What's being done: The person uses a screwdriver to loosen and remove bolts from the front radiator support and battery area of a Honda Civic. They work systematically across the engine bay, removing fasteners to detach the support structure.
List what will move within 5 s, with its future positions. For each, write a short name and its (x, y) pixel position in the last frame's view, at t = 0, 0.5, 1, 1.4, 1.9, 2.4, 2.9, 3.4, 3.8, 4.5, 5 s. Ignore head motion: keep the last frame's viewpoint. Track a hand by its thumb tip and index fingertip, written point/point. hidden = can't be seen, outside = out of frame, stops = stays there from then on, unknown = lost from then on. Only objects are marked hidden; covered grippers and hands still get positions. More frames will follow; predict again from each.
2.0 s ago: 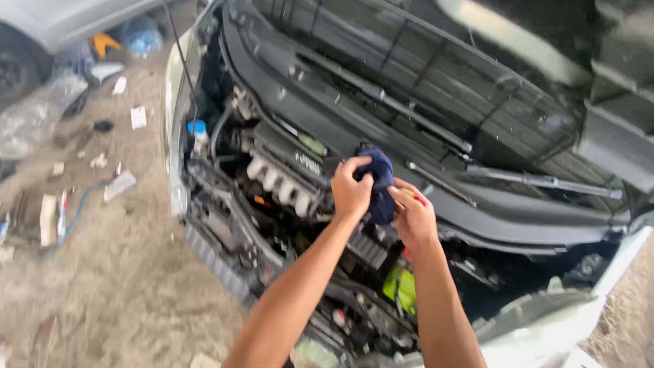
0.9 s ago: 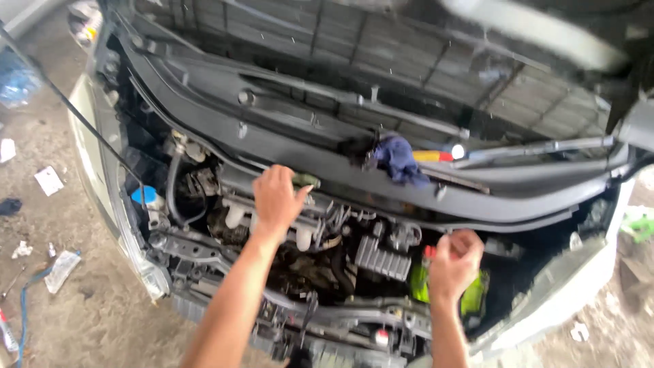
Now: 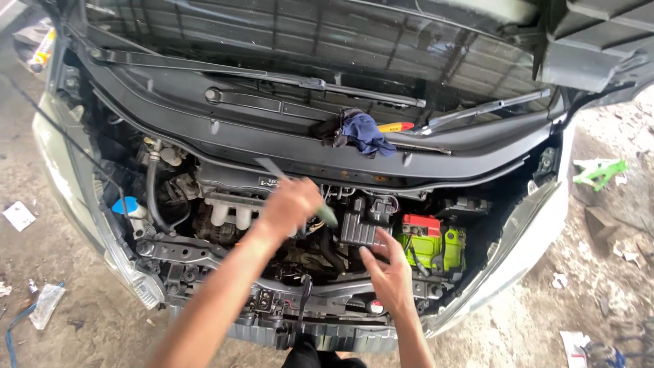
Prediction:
green-handled screwdriver: (307, 198) (361, 246) (333, 219) (322, 206) (322, 202) (320, 204) (321, 202) (322, 202) (322, 202) (335, 220) (330, 206)
left hand: (318, 194)/(316, 212) (350, 237)/(351, 224) (322, 205)/(330, 187) (322, 200)/(328, 192) (323, 197)/(330, 189) (321, 198)/(329, 190) (320, 199)/(329, 190) (321, 200)/(328, 191) (321, 200)/(329, 190) stops
right hand: (363, 251)/(378, 228) (360, 263)/(369, 246) (331, 231)/(338, 216) (314, 208)/(332, 212) (312, 206)/(331, 207) (310, 215)/(329, 207) (320, 206)/(326, 211) (317, 204)/(331, 206) (311, 210)/(332, 205) (332, 228)/(339, 225) (320, 218)/(336, 209)

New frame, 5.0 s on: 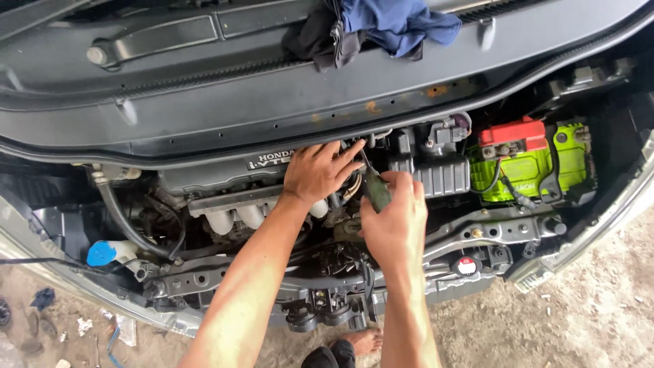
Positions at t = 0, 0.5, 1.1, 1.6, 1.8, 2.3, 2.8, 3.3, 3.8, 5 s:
green-handled screwdriver: (374, 184) (371, 180) (372, 177) (373, 183) (374, 180) (374, 177) (370, 179) (422, 199) (412, 178) (397, 173)
left hand: (359, 164)/(365, 143) (357, 164)/(362, 144) (358, 162)/(363, 144) (356, 162)/(363, 146) (356, 162)/(364, 145) (357, 161)/(365, 144) (361, 163)/(368, 145) (358, 161)/(365, 142) (384, 148)/(389, 130) (370, 155)/(379, 137)
right hand: (362, 204)/(384, 180) (362, 200)/(388, 180) (381, 181)/(382, 195) (355, 198)/(389, 186) (366, 189)/(383, 186) (371, 186)/(377, 184) (374, 190)/(372, 184) (420, 218)/(422, 201) (407, 196)/(432, 187) (385, 187)/(403, 193)

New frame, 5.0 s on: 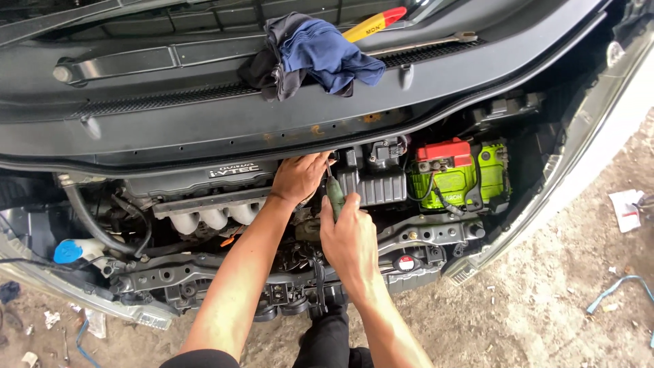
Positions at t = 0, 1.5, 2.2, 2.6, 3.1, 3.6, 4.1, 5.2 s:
green-handled screwdriver: (333, 189) (347, 194) (339, 192) (341, 193) (338, 196) (340, 191) (338, 196) (362, 213)
left hand: (323, 165)/(331, 150) (331, 161)/(335, 143) (330, 162)/(336, 146) (330, 163)/(336, 146) (331, 162)/(336, 145) (330, 163)/(334, 148) (330, 164)/(334, 149) (356, 178)/(356, 162)
right hand: (321, 201)/(339, 205) (339, 213)/(358, 190) (348, 200)/(347, 202) (335, 201)/(349, 200) (327, 209)/(353, 199) (353, 194)/(354, 196) (316, 211)/(349, 200) (372, 224)/(369, 222)

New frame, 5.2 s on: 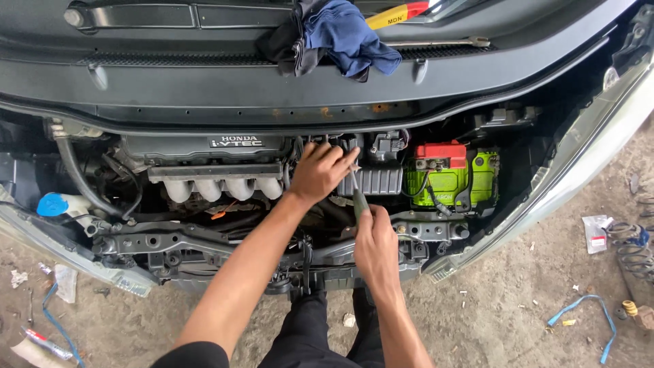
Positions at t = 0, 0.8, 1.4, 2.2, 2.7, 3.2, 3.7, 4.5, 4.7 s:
green-handled screwdriver: (359, 199) (358, 179) (362, 183) (359, 180) (360, 184) (360, 181) (343, 196) (334, 185) hidden
left hand: (355, 167)/(357, 151) (357, 150)/(352, 138) (359, 152)/(350, 139) (360, 153)/(351, 139) (360, 152)/(350, 139) (361, 152)/(352, 138) (333, 180)/(328, 164) (328, 171)/(326, 161) (329, 167)/(330, 164)
right hand: (367, 210)/(363, 209) (359, 182)/(362, 185) (352, 195)/(371, 190) (363, 185)/(362, 196) (347, 199)/(375, 189) (372, 188)/(362, 197) (345, 209)/(357, 196) (322, 187)/(345, 185) (306, 171)/(326, 147)

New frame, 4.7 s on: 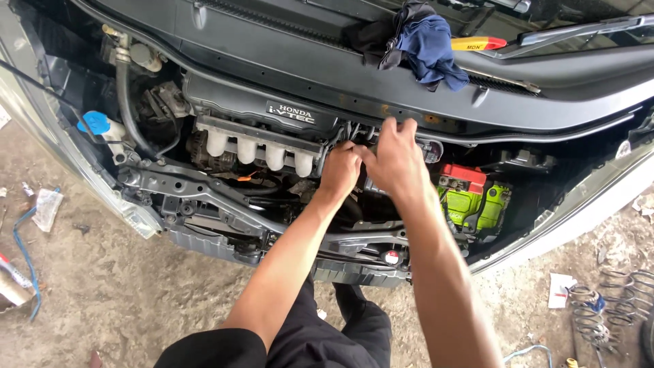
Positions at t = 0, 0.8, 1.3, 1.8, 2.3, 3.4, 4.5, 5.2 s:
green-handled screwdriver: hidden hidden hidden hidden hidden (446, 193) (453, 176) (459, 180)
left hand: (362, 160)/(363, 158) (352, 149)/(359, 149) (355, 152)/(363, 148) (355, 154)/(363, 150) (352, 156)/(357, 154) (408, 168)/(410, 159) (413, 165)/(418, 151) (414, 163)/(417, 148)
right hand: (360, 155)/(383, 138) (350, 148)/(364, 127) (364, 146)/(371, 122) (360, 142)/(377, 135) (345, 152)/(366, 131) (445, 195)/(452, 188) (455, 182)/(465, 177) (455, 170)/(459, 183)

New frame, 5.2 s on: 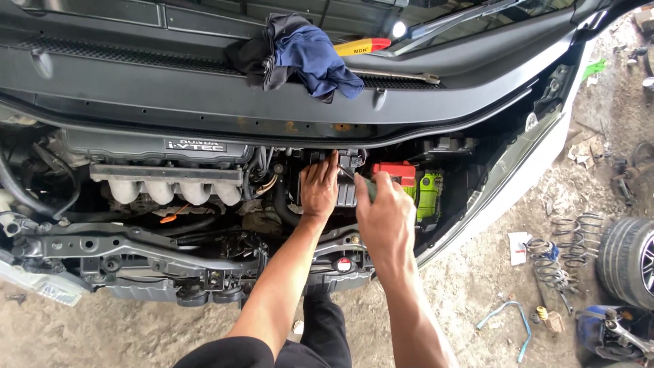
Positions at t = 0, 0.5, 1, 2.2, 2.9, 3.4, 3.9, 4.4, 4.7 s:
green-handled screwdriver: (366, 185) (359, 180) (359, 184) (375, 173) (377, 173) (373, 179) (379, 184) (375, 195) (424, 208)
left hand: (336, 167)/(335, 152) (337, 167)/(336, 152) (338, 167)/(336, 152) (347, 159)/(348, 150) (347, 158)/(349, 149) (347, 158)/(349, 150) (347, 160)/(352, 149) (352, 160)/(357, 147) (374, 175)/(373, 166)
right hand: (357, 177)/(369, 187) (356, 184)/(366, 182) (357, 198)/(367, 174) (369, 164)/(382, 180) (372, 170)/(386, 173) (373, 196)/(386, 180) (374, 195)/(391, 184) (370, 210)/(382, 194) (423, 221)/(428, 204)

